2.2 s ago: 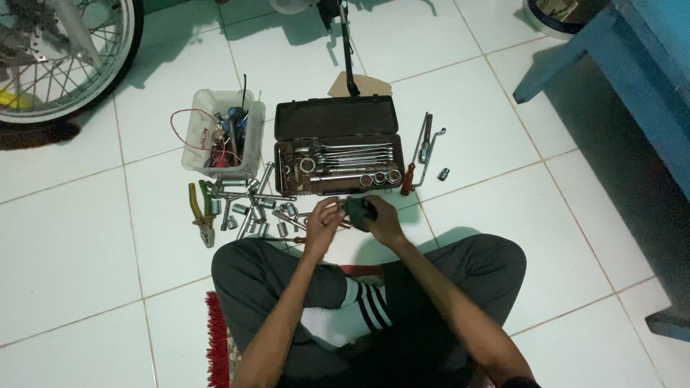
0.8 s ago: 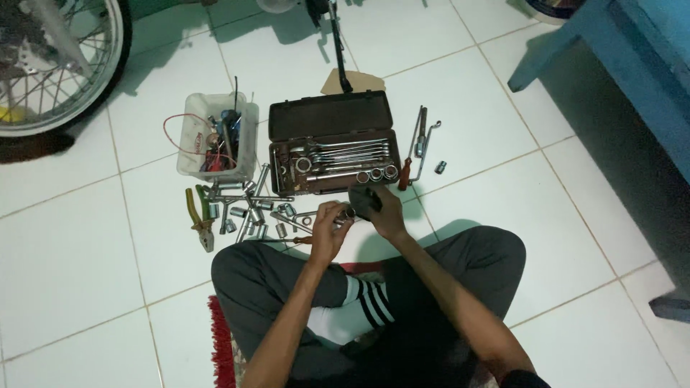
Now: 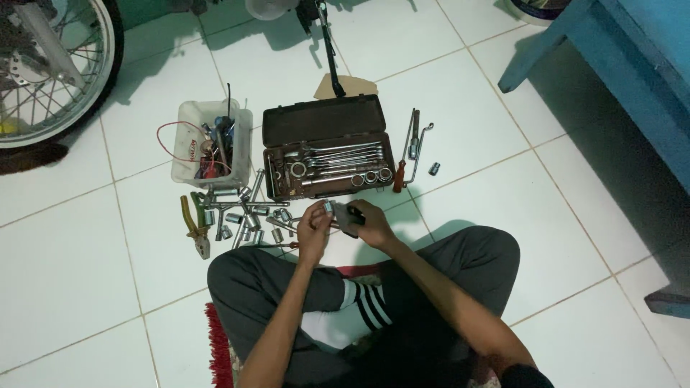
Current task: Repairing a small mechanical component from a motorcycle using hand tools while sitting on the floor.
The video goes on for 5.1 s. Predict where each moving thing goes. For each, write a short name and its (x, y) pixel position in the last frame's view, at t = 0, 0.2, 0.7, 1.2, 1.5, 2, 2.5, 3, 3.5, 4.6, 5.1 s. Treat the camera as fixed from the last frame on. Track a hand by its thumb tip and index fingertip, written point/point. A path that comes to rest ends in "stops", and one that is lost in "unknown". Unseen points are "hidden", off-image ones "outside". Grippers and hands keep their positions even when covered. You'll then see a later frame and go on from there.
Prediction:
chrome socket: (328, 207) (331, 208) (327, 210) (326, 210) (329, 209) (331, 211) (330, 216) (331, 223) (334, 221) (334, 213) (333, 215)
left hand: (328, 215)/(323, 202) (334, 217)/(328, 203) (331, 216)/(323, 204) (330, 215)/(322, 202) (330, 217)/(323, 204) (331, 220)/(327, 207) (333, 220)/(329, 208) (332, 230)/(332, 213) (335, 228)/(335, 213) (332, 220)/(327, 204) (335, 222)/(330, 208)
right hand: (346, 225)/(346, 207) (348, 220)/(347, 201) (343, 217)/(342, 208) (359, 205)/(358, 193) (348, 221)/(345, 204) (345, 224)/(343, 209) (346, 221)/(347, 206) (352, 223)/(344, 218) (353, 221)/(343, 211) (349, 216)/(348, 202) (343, 218)/(344, 203)

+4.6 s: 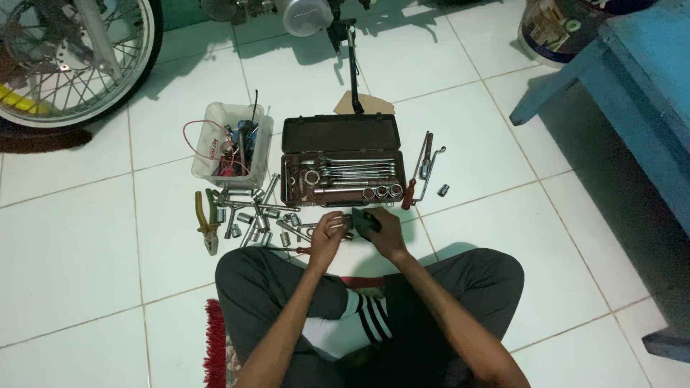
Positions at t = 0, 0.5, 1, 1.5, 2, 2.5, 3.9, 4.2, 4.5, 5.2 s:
right hand: (361, 225)/(361, 212) (356, 226)/(358, 212) (355, 232)/(353, 216) (359, 233)/(354, 216) (358, 226)/(356, 217) (354, 234)/(348, 222) (368, 223)/(365, 208) (357, 233)/(357, 217) (363, 228)/(362, 214) (364, 227)/(362, 211)

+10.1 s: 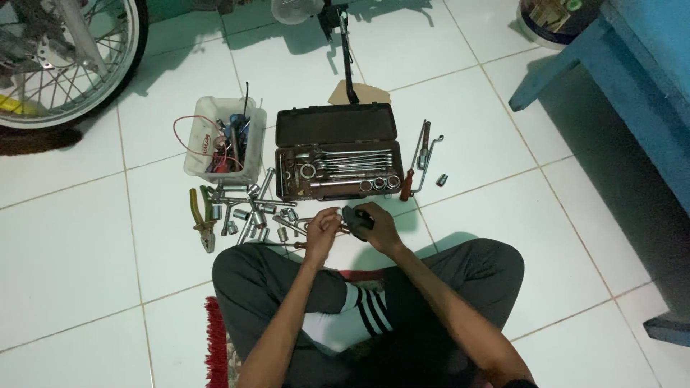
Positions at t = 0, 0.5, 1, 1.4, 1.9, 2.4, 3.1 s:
dark folded sandpaper: (356, 221) (356, 221) (357, 222) (357, 221) (359, 221) (357, 223) (374, 235)
left hand: (339, 217)/(336, 209) (338, 219)/(336, 208) (340, 218)/(333, 204) (336, 215)/(331, 205) (346, 226)/(343, 215) (336, 220)/(334, 209) (345, 209)/(336, 194)

